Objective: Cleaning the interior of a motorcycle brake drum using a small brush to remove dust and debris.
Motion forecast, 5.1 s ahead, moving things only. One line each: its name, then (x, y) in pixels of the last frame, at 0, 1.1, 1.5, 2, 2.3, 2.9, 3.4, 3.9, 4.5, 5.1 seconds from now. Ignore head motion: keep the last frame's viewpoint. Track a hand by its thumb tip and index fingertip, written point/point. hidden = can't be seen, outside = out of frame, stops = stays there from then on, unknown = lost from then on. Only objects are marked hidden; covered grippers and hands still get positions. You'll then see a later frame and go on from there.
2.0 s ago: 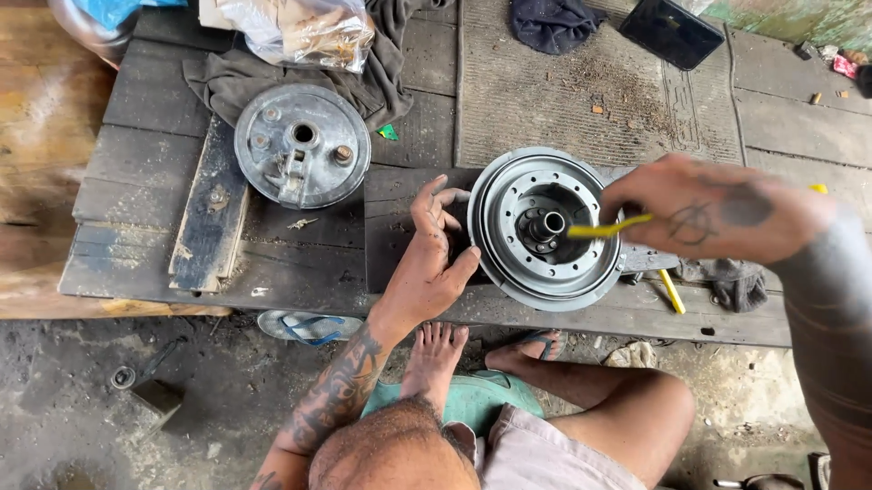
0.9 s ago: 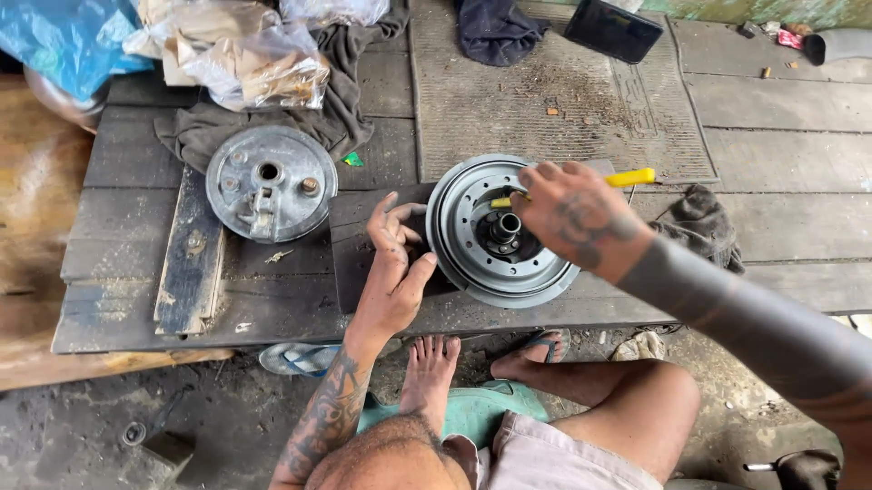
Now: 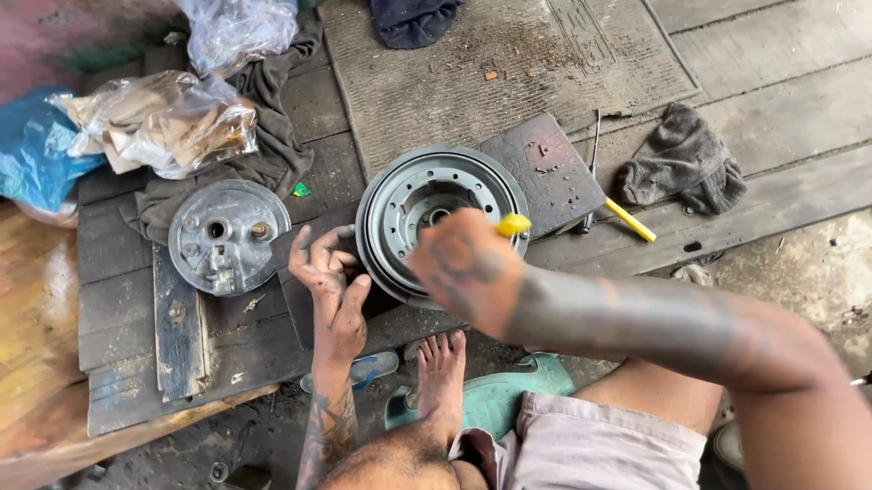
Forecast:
small yellow-handled brush: (474, 237) (512, 234) (599, 309) (644, 209) (589, 194) (562, 213) (618, 199) (559, 222) (605, 184) (575, 223)
left hand: (363, 267)/(306, 223) (368, 275)/(303, 225) (382, 278)/(337, 227) (387, 294)/(344, 234) (397, 286)/(348, 227) (405, 276)/(365, 232) (393, 280)/(349, 228) (382, 282)/(337, 229) (379, 283)/(334, 234) (372, 283)/(332, 237)
right hand: (438, 255)/(450, 262) (475, 275)/(488, 286) (573, 318)/(542, 288) (568, 229)/(556, 218) (536, 225)/(529, 209) (532, 236)/(520, 220) (557, 205)/(545, 196) (519, 233)/(513, 222) (547, 215)/(535, 209) (546, 243)/(536, 233)

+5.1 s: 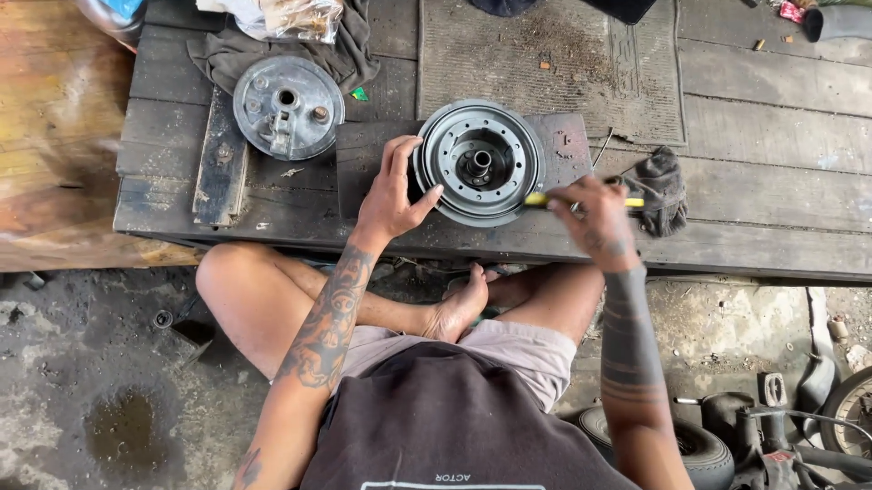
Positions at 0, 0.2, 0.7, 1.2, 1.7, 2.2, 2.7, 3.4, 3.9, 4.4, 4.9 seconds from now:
small yellow-handled brush: (585, 200) (597, 199) (600, 190) (560, 207) (608, 181) (584, 180) (564, 148) (492, 86) (533, 80) (539, 258) (493, 230)
left hand: (439, 186)/(424, 142) (439, 187)/(422, 142) (439, 186)/(423, 139) (438, 189)/(423, 140) (437, 187)/(422, 138) (436, 186)/(422, 140) (436, 186)/(422, 141) (431, 187)/(413, 130) (435, 188)/(413, 128) (427, 185)/(408, 131) (406, 174)/(404, 130)
right hand: (558, 208)/(555, 198) (567, 200)/(564, 191) (552, 197)/(551, 188) (536, 209)/(532, 203) (565, 186)/(564, 178) (541, 191)/(537, 184) (526, 155)/(528, 145) (453, 103)/(455, 95) (488, 105)/(494, 91) (526, 249)/(532, 243) (464, 222)/(464, 215)

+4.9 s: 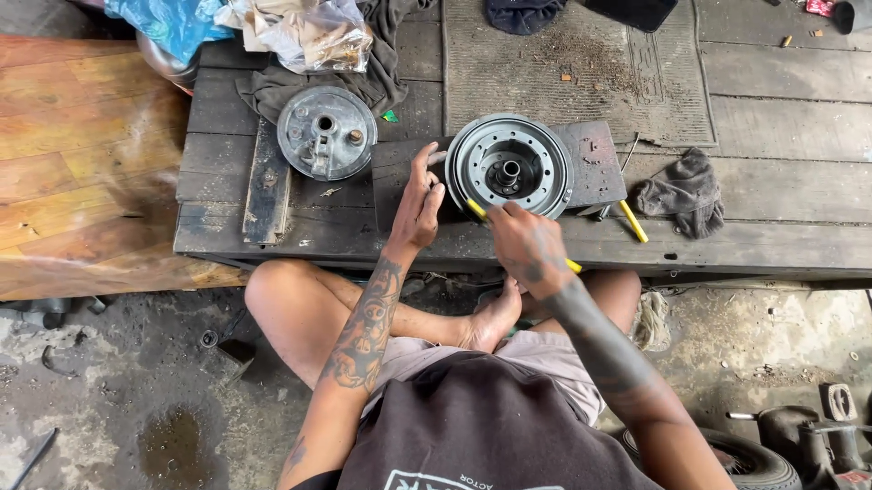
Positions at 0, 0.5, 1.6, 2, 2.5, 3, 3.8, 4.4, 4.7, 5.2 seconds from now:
small yellow-handled brush: (523, 235) (499, 215) (553, 100) (584, 232) (520, 97) (505, 113) (588, 151) (532, 145) (514, 94) (482, 138)
left hand: (437, 185)/(434, 144) (424, 179)/(425, 140) (452, 184)/(431, 136) (420, 171)/(426, 144) (391, 162)/(413, 136) (396, 160)/(418, 137) (413, 165)/(426, 141) (414, 164)/(425, 140) (409, 163)/(411, 132) (409, 162)/(409, 129)
right hand: (494, 228)/(494, 223) (474, 208)/(470, 201) (524, 120)/(520, 116) (573, 199)/(572, 201) (496, 133)/(489, 127) (495, 134)/(483, 140) (553, 155)/(552, 154) (500, 150)/(502, 150) (478, 125)/(471, 131) (469, 168)/(461, 171)

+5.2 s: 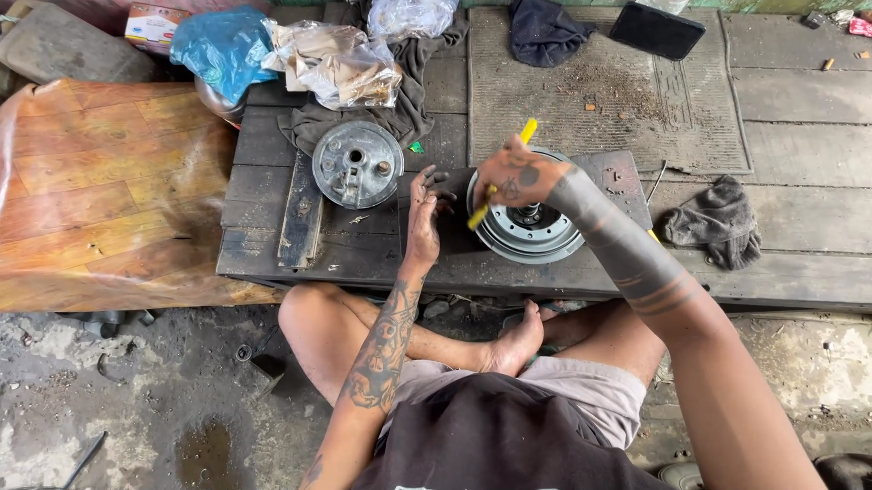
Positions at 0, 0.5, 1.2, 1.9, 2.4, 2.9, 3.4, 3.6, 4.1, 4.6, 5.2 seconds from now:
small yellow-handled brush: (503, 173) (620, 199) (608, 157) (504, 161) (674, 238) (638, 224) (548, 140) (546, 129) (558, 133) (598, 301) (591, 279)
right hand: (490, 201)/(482, 204) (600, 193)/(602, 198) (580, 165)/(573, 166) (488, 186)/(484, 192) (623, 251)/(616, 244) (607, 208)/(602, 201) (525, 157)/(511, 152) (515, 152)/(504, 153) (522, 155)/(516, 155) (584, 290)/(587, 287) (572, 274)/(572, 260)

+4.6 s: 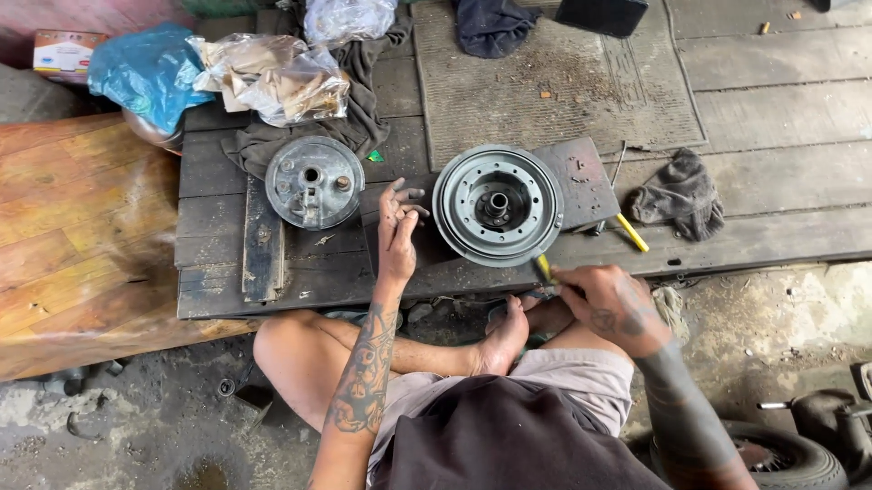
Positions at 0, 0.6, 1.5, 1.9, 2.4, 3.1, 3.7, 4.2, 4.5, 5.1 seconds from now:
small yellow-handled brush: (579, 293) (570, 272) (600, 235) (600, 247) (604, 255) (633, 211) (553, 151) (496, 141) (487, 152) (588, 240)
left hand: (413, 211)/(402, 180) (413, 216)/(401, 186) (415, 216)/(402, 185) (416, 215)/(403, 184) (419, 216)/(404, 184) (422, 214)/(407, 183) (437, 217)/(420, 184) (447, 222)/(423, 183) stops
right hand: (564, 284)/(566, 279) (550, 270)/(548, 255) (580, 233)/(573, 213) (583, 246)/(574, 231) (578, 254)/(568, 238) (589, 229)/(579, 222) (524, 161)/(511, 159) (471, 163)/(462, 169) (472, 171)/(456, 182) (559, 218)/(556, 225)

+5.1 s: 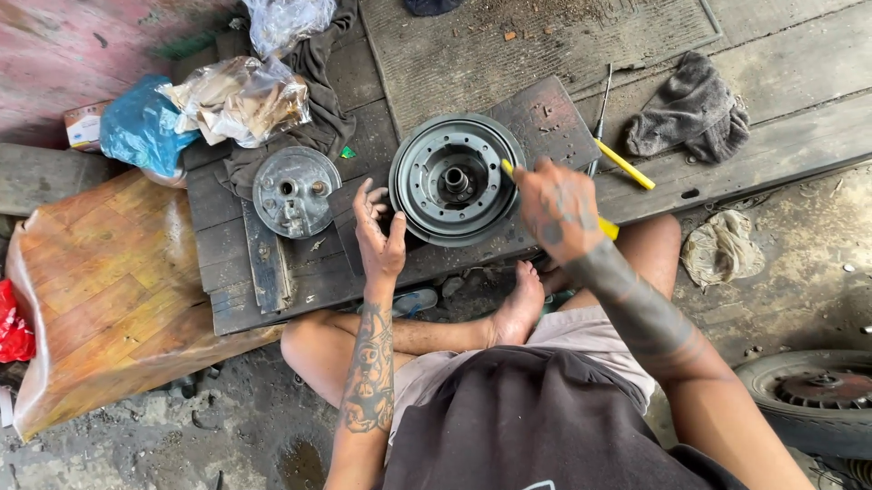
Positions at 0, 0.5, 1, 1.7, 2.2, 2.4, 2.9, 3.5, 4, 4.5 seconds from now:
small yellow-handled brush: (559, 199) (452, 99) (549, 177) (447, 99) (553, 160) (547, 235) (543, 206) (542, 197) (548, 192) (537, 116)
right hand: (520, 182)/(522, 189) (430, 138)/(424, 147) (514, 168)/(517, 164) (427, 138)/(424, 150) (511, 154)/(511, 162) (529, 226)/(516, 218) (517, 203)/(494, 195) (512, 191)/(490, 188) (517, 190)/(496, 189) (505, 128)/(491, 125)

